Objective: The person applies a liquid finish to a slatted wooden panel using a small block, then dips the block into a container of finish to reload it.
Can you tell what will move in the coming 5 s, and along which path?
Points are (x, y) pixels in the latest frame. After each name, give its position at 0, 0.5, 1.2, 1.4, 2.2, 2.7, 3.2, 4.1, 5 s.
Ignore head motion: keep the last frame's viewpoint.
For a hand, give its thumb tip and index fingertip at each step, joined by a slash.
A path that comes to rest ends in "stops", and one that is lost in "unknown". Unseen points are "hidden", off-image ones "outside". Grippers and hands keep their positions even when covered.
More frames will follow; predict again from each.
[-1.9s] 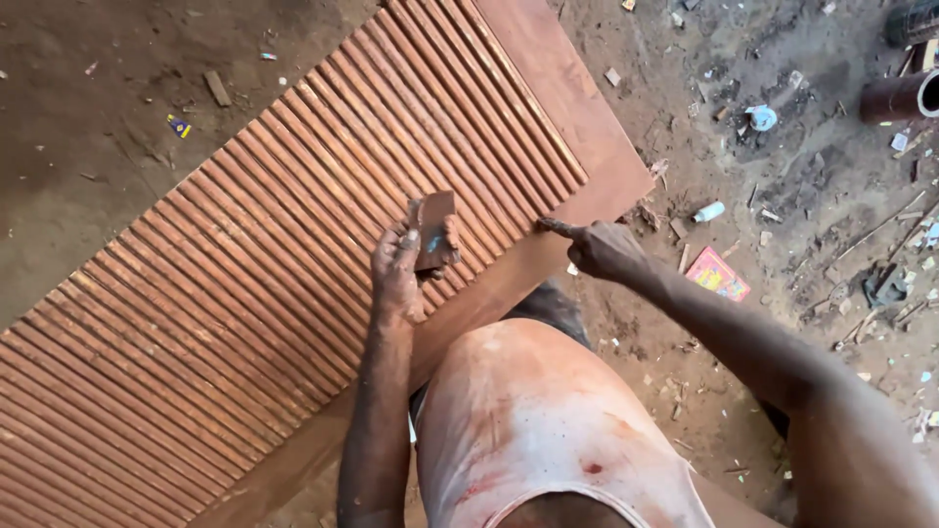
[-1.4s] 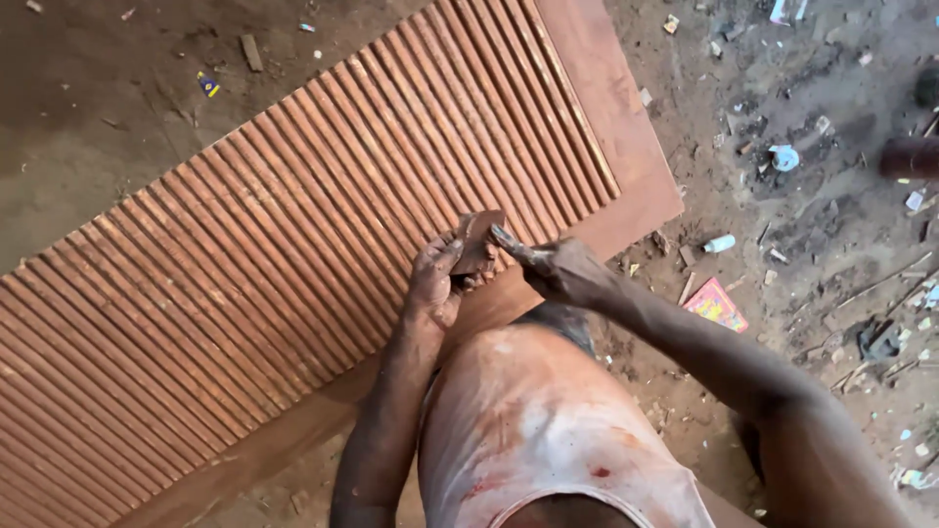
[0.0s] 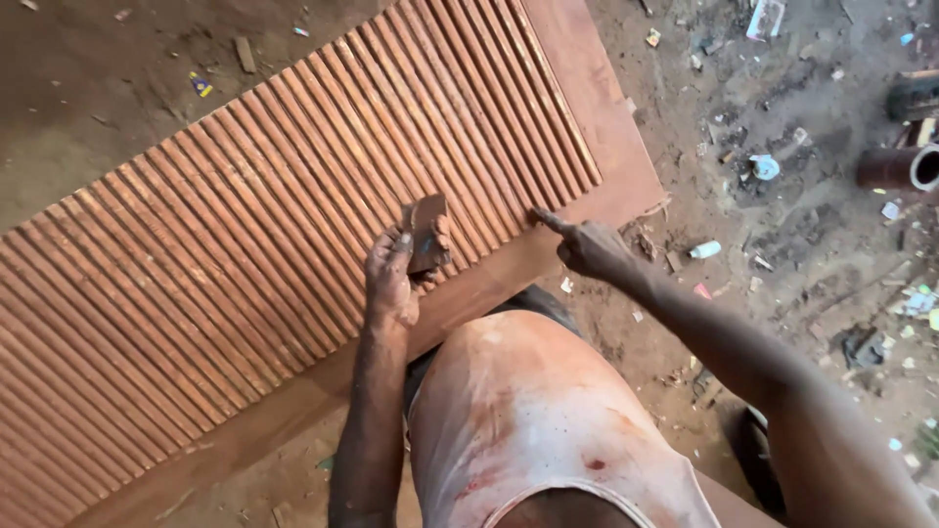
small flat scraper block with brown paste: (428, 235) (448, 259) (428, 227) (405, 214) (385, 195) (428, 220) (446, 218) (368, 194) (361, 212)
left hand: (408, 229)/(420, 224) (427, 257)/(443, 247) (407, 229)/(425, 215) (387, 212)/(404, 188) (362, 197)/(377, 185) (409, 218)/(424, 210) (426, 215)/(449, 202) (346, 201)/(365, 178) (336, 216)/(356, 200)
right hand: (570, 240)/(540, 205) (513, 278)/(484, 245) (475, 264)/(469, 258) (494, 256)/(465, 233) (496, 79)/(451, 58) (564, 232)/(535, 206) (500, 249)/(476, 222) (480, 129)/(455, 81) (499, 142)/(455, 122)

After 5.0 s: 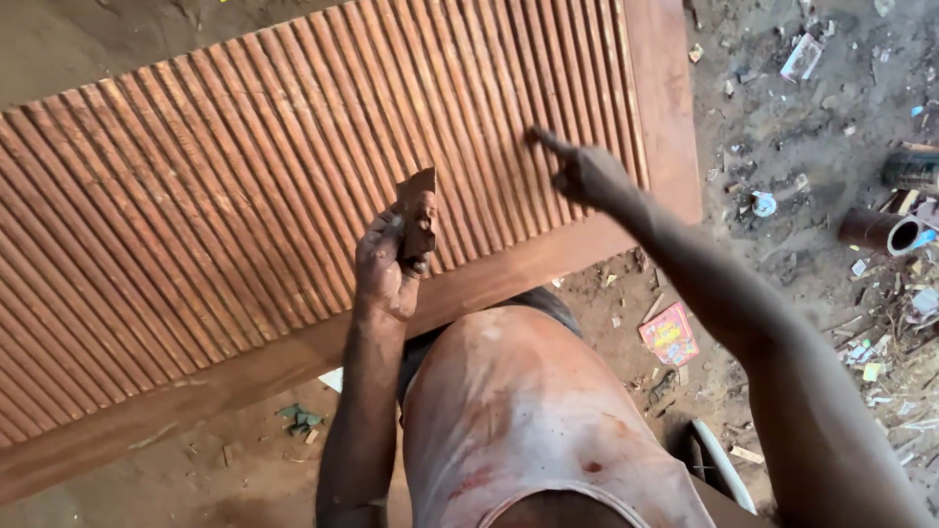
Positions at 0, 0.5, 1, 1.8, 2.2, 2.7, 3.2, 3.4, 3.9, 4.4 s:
small flat scraper block with brown paste: (418, 214) (469, 269) (475, 263) (409, 182) (413, 190) (434, 222) (467, 272) (472, 272) (422, 239) (415, 215)
left hand: (392, 213)/(415, 200) (449, 266)/(474, 255) (449, 260)/(476, 247) (376, 187)/(399, 172) (387, 194)/(402, 185) (409, 223)/(423, 212) (447, 266)/(466, 258) (455, 271)/(471, 264) (410, 235)/(429, 230) (393, 212)/(413, 197)
right hand: (565, 164)/(527, 133) (579, 278)/(551, 241) (531, 317)/(512, 286) (544, 110)/(533, 50) outside (576, 209)/(537, 176) (557, 281)/(538, 237) (513, 309)/(506, 297) (540, 287)/(518, 226) outside

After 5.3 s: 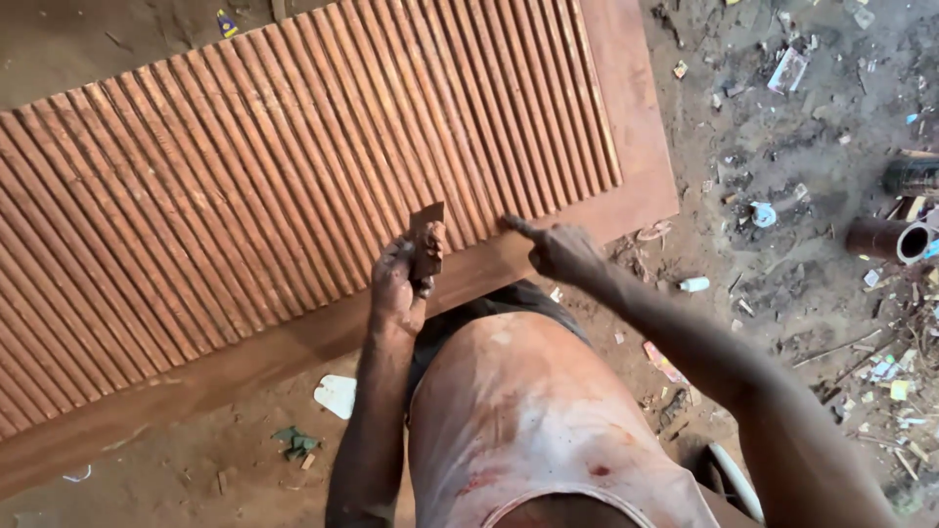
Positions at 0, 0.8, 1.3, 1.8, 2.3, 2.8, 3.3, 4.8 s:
small flat scraper block with brown paste: (427, 242) (430, 227) (398, 187) (397, 154) (456, 225) (469, 232) (456, 193) (441, 230)
left hand: (406, 239)/(425, 228) (417, 226)/(434, 209) (378, 180)/(398, 168) (377, 148)/(395, 140) (438, 222)/(456, 211) (459, 223)/(476, 214) (444, 199)/(456, 182) (423, 220)/(450, 210)
right hand: (544, 245)/(505, 216) (500, 251)/(472, 217) outside (569, 154)/(539, 116) (573, 232)/(546, 200) (517, 278)/(497, 231) (511, 249)/(488, 208) (562, 237)/(534, 199)

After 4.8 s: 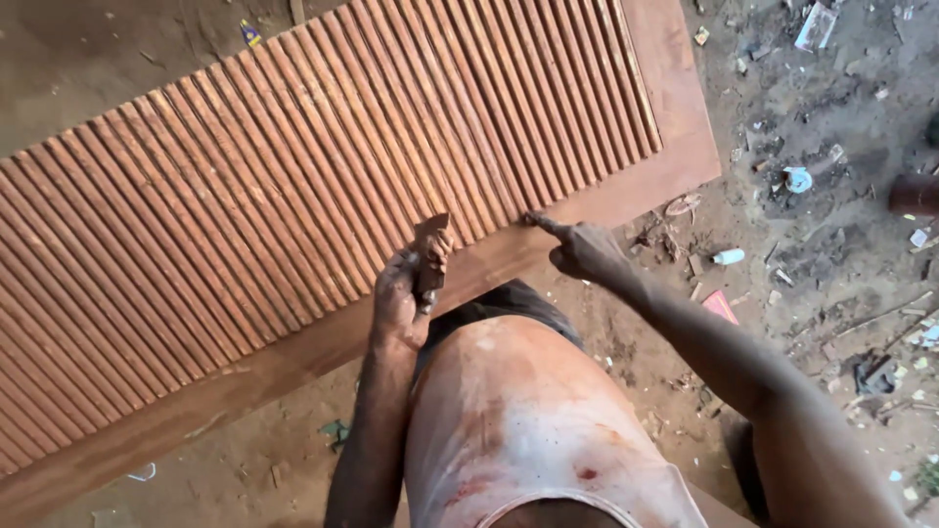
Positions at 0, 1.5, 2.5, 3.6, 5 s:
small flat scraper block with brown paste: (433, 254) (440, 183) (411, 235) (456, 245) (407, 232)
left hand: (414, 246)/(441, 233) (424, 186)/(441, 181) (393, 233)/(414, 220) (440, 242)/(457, 239) (390, 228)/(411, 224)
right hand: (563, 246)/(531, 209) (463, 185)/(463, 124) (495, 69)/(473, 18) (523, 270)/(502, 211) (538, 187)/(500, 156)

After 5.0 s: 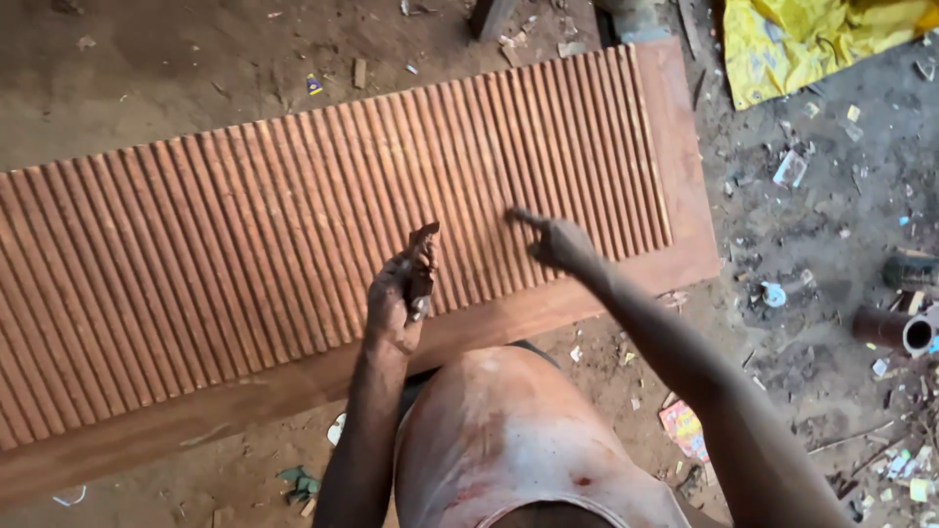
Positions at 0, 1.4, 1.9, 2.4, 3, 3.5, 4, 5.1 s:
small flat scraper block with brown paste: (423, 261) (405, 246) (395, 266) (416, 280) (423, 296) (433, 281) (377, 259) (384, 273)
left hand: (408, 256)/(428, 254) (389, 239)/(412, 219) (379, 260)/(398, 243) (408, 272)/(425, 249) (419, 301)/(426, 286) (425, 284)/(442, 264) (368, 259)/(375, 263) (370, 265)/(392, 248)
right hand: (539, 239)/(508, 207) (511, 166)/(498, 123) (512, 142)/(493, 98) (538, 280)/(508, 244) (459, 331)/(440, 270) (467, 317)/(440, 276) (477, 278)/(455, 240) (523, 258)/(495, 218)

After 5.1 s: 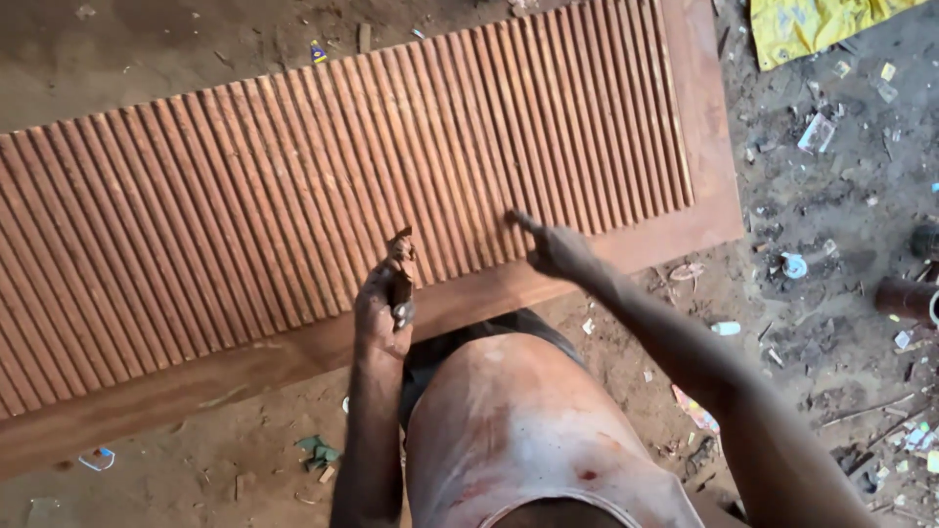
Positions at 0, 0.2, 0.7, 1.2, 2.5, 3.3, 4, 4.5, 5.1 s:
small flat scraper block with brown paste: (401, 265) (416, 280) (452, 278) (399, 210) (417, 240) (429, 264) (397, 214) (395, 228) (439, 252)
left hand: (387, 258)/(408, 239) (402, 278)/(420, 258) (446, 282)/(460, 273) (384, 198)/(403, 182) (404, 227)/(428, 213) (421, 266)/(434, 256) (381, 206)/(402, 183) (376, 223)/(399, 213) (426, 243)/(446, 244)
right hand: (540, 246)/(512, 205) (543, 285)/(511, 248) (481, 322)/(482, 310) (506, 238)/(492, 196) (564, 270)/(534, 237) (486, 312)/(466, 286) (529, 55)/(509, 11) (544, 185)/(516, 144) (523, 260)/(505, 210)

